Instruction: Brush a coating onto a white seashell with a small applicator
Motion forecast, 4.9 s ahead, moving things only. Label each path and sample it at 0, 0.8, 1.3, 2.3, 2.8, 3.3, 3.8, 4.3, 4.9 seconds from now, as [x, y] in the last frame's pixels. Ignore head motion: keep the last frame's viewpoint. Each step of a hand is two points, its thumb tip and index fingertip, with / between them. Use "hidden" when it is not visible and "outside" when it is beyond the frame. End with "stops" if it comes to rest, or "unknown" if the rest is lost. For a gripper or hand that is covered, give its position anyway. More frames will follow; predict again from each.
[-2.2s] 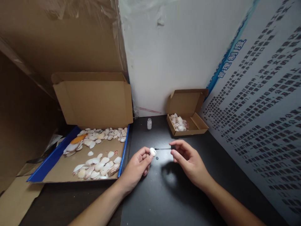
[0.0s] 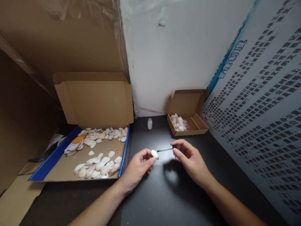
small white seashell: [155, 154] [154, 154] [155, 153] [153, 152] [154, 151] [152, 150] [153, 151] [151, 149] [151, 149]
left hand: [158, 157]/[156, 159] [157, 156]/[156, 158] [157, 156]/[156, 158] [155, 155]/[154, 157] [155, 155]/[155, 156] [154, 152]/[154, 154] [156, 155]/[155, 156] [154, 153]/[151, 154] [153, 153]/[151, 153]

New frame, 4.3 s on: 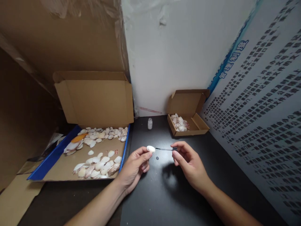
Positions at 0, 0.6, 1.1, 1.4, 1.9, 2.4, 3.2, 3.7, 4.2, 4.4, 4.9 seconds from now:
small white seashell: [151, 149] [151, 149] [152, 149] [152, 150] [150, 149] [151, 150] [153, 153] stops
black-capped applicator brush: [167, 149] [165, 151] [166, 152] [167, 148] [166, 152] [164, 154] [165, 155] [167, 150] [166, 156] stops
left hand: [154, 153]/[151, 154] [153, 153]/[151, 153] [154, 153]/[152, 155] [154, 154]/[152, 154] [152, 151]/[150, 154] [151, 152]/[150, 153] [154, 155]/[151, 158] [154, 157]/[152, 160] stops
right hand: [172, 152]/[170, 149] [170, 152]/[168, 150] [170, 153]/[169, 152] [173, 152]/[172, 149] [171, 155]/[170, 153] [169, 157]/[168, 154] [170, 155]/[170, 154] stops

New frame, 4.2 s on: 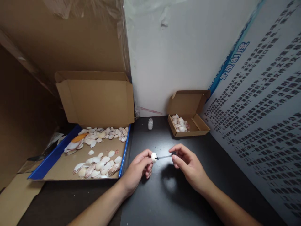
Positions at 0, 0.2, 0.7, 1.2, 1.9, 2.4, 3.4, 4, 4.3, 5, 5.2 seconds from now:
left hand: [155, 160]/[154, 163] [155, 159]/[153, 162] [155, 159]/[153, 161] [155, 159]/[152, 161] [156, 159]/[153, 162] [157, 160]/[154, 163] [157, 161]/[154, 163] [157, 160]/[154, 163] [157, 161]/[154, 164] [160, 162]/[156, 165] [160, 162]/[155, 165]

